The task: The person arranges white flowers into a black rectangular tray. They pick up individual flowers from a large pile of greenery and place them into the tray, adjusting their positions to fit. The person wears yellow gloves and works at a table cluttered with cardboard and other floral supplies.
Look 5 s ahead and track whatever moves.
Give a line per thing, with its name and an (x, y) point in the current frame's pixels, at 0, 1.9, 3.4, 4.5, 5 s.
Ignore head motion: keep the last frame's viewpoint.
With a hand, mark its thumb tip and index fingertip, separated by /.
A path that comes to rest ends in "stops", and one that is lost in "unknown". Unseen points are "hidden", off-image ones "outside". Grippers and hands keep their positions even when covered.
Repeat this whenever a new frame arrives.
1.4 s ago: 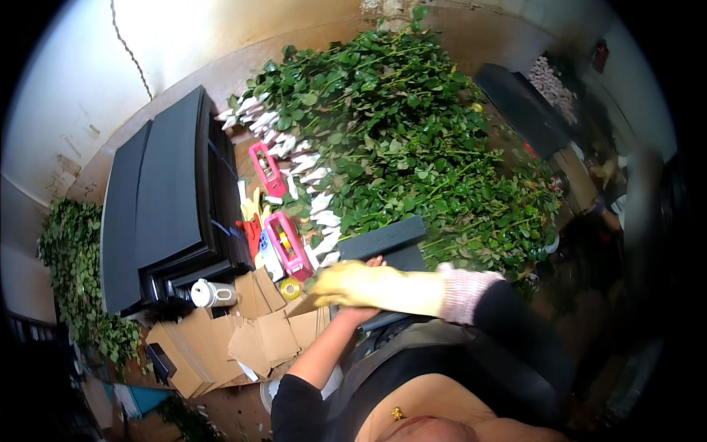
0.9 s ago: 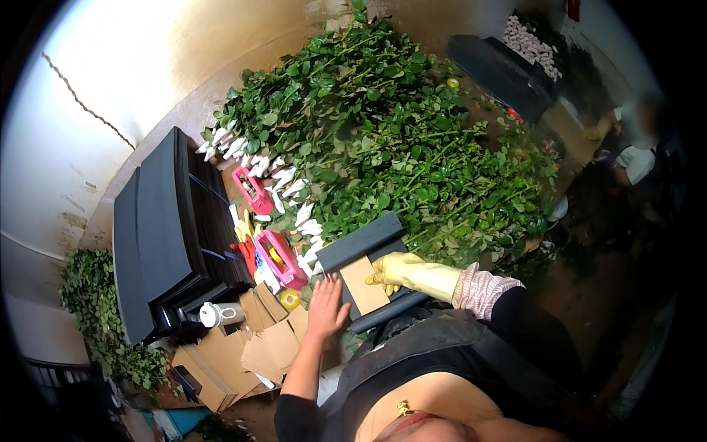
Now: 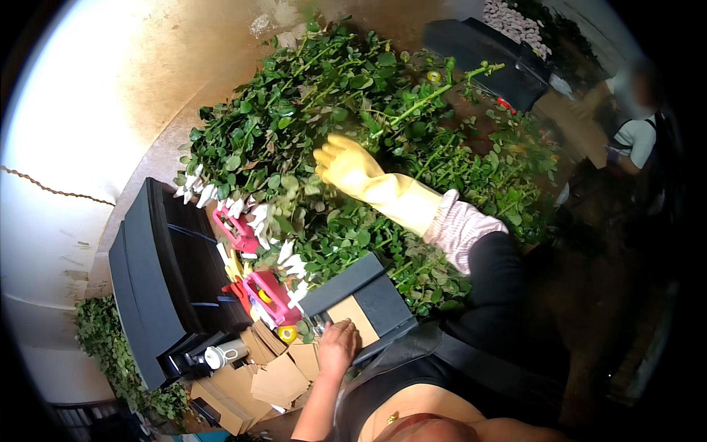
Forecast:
long-stemmed rose: (370, 138) (414, 313) hidden hidden hidden
long-stemmed rose: hidden hidden (433, 274) (429, 289) hidden
left hand: (354, 334)/(353, 326) (367, 352)/(358, 342) (364, 345)/(338, 312) (360, 343)/(355, 334) (357, 336)/(347, 334)
right hand: (333, 163)/(321, 162) (400, 234)/(388, 224) (482, 254)/(465, 252) (466, 223)/(456, 209) (360, 207)/(351, 194)

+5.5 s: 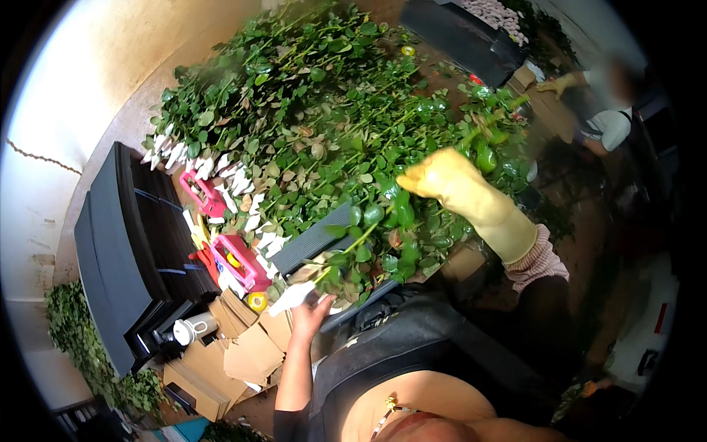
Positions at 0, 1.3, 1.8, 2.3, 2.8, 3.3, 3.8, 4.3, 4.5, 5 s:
long-stemmed rose: hidden hidden hidden (360, 202) (403, 208) hidden hidden hidden hidden hidden
long-stemmed rose: hidden hidden hidden hidden hidden hidden (293, 137) (398, 209) (401, 212) hidden
left hand: (332, 299)/(312, 275) (328, 292)/(326, 280) (330, 296)/(328, 286) (324, 289)/(321, 277) (326, 290)/(299, 268) (330, 295)/(319, 275) (331, 297)/(321, 277) (330, 287)/(311, 269) (334, 280)/(318, 264) (334, 274)/(305, 257)
right hand: (421, 181)/(408, 177) (348, 182)/(339, 179) (332, 134)/(323, 135) (373, 186)/(368, 183) (421, 206)/(424, 204) (370, 168)/(361, 165) (300, 130)/(290, 127) (414, 199)/(403, 200) (421, 206)/(407, 199) (335, 256)/(337, 241)

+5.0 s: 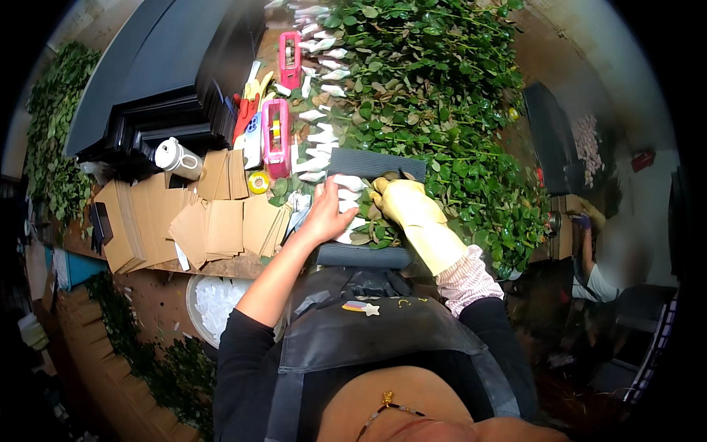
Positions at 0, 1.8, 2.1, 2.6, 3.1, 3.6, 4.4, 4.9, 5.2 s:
white mesh bud sleeves: (349, 193) (319, 216) (282, 227) (312, 245) hidden hidden hidden hidden hidden
left hand: (355, 210)/(342, 177) (319, 216)/(314, 217) (287, 208)/(287, 213) (327, 228)/(326, 232) (260, 294)/(245, 293) (339, 247)/(333, 208) (346, 232)/(335, 199) (348, 220)/(340, 207) (348, 219)/(335, 187)
right hand: (371, 196)/(378, 187) (368, 214)/(370, 190) (372, 212)/(372, 190) (364, 241)/(358, 233) (360, 239)/(355, 238) (363, 232)/(361, 222) (359, 218)/(363, 216) (364, 210)/(368, 197) (359, 206)/(358, 195)

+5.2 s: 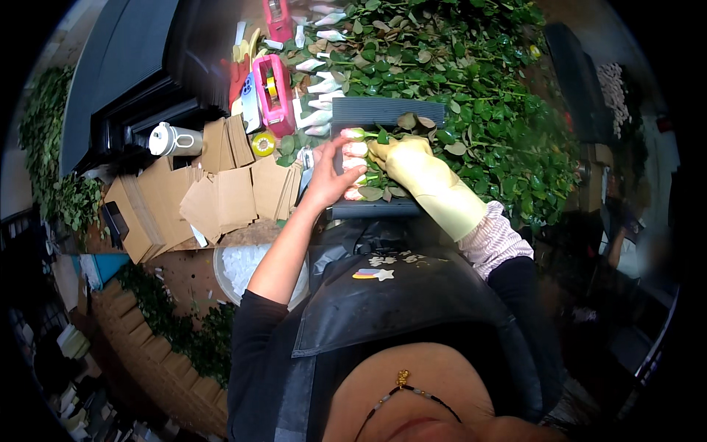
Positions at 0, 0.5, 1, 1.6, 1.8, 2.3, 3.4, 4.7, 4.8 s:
brown cardboard piece: (235, 197) (235, 197) (235, 197) (235, 197) (235, 197) (232, 190) (362, 166) (363, 136) (363, 136)
left hand: (363, 171)/(345, 139) (360, 156)/(349, 144) (365, 159)/(352, 146) (316, 162)/(294, 150) (256, 198)/(223, 191) (250, 200)/(215, 188) (361, 191)/(364, 135) (365, 184)/(379, 169) (368, 182)/(382, 168)
right hand: (373, 157)/(372, 145) (392, 144)/(383, 130) (387, 149)/(364, 133) (400, 148)/(386, 126) (405, 164)/(396, 140) (405, 177)/(400, 148) (384, 168)/(396, 182) (388, 108)/(389, 83) (389, 108)/(387, 81)

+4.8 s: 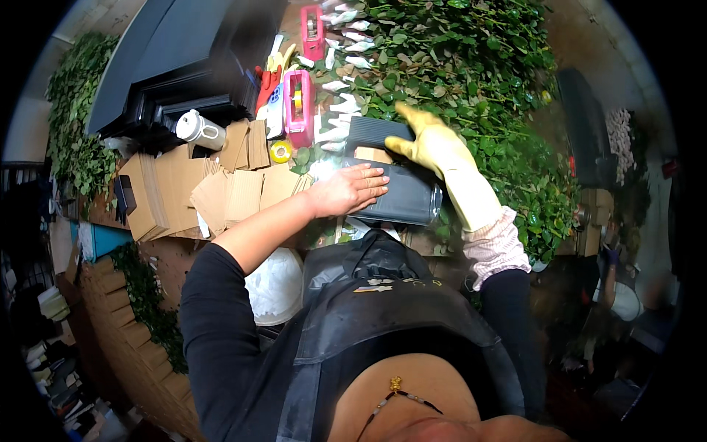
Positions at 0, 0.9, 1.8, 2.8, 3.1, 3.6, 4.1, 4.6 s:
black stapler: hidden (324, 184) (327, 186) (313, 178) (316, 155) (322, 157) (367, 205) (489, 191)
left hand: (372, 201)/(386, 188) (328, 207)/(305, 178) (317, 203)/(320, 187) (322, 188)/(320, 184) (323, 141)/(322, 136) (328, 142)/(325, 143) (370, 244)/(365, 201) (387, 216)/(405, 169)
right hand: (399, 132)/(401, 108) (401, 197)/(389, 171) (405, 196)/(391, 171) (401, 189)/(393, 167) (401, 191)/(393, 172) (403, 194)/(394, 173) (349, 255)/(361, 181) (443, 201)/(454, 186)

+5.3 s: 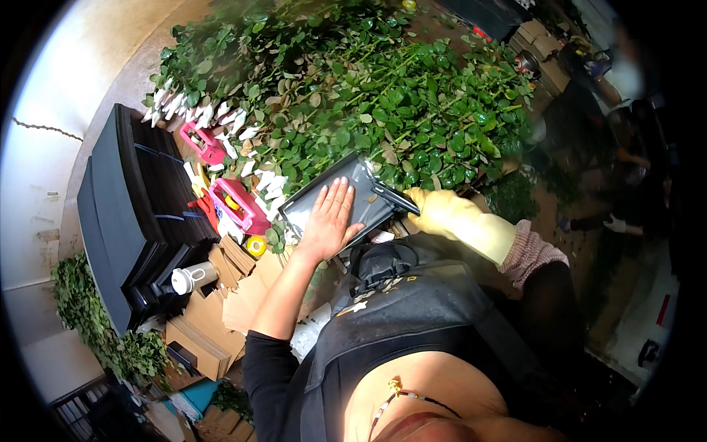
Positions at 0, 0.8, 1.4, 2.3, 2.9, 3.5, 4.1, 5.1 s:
black stapler: (395, 200) (300, 248) (289, 269) hidden hidden hidden hidden hidden
left hand: (360, 223)/(351, 186) (322, 256)/(303, 241) (246, 221)/(252, 229) (310, 240)/(298, 247) (274, 257)/(281, 258) (265, 228)/(269, 233) (349, 140)/(345, 115) (269, 265)/(262, 263)
right hand: (413, 214)/(412, 194) (398, 176)/(391, 150) (371, 224)/(359, 209) (367, 220)/(357, 206) (271, 256)/(274, 264) (291, 281)/(290, 286) (411, 220)/(405, 234) (316, 272)/(318, 249)

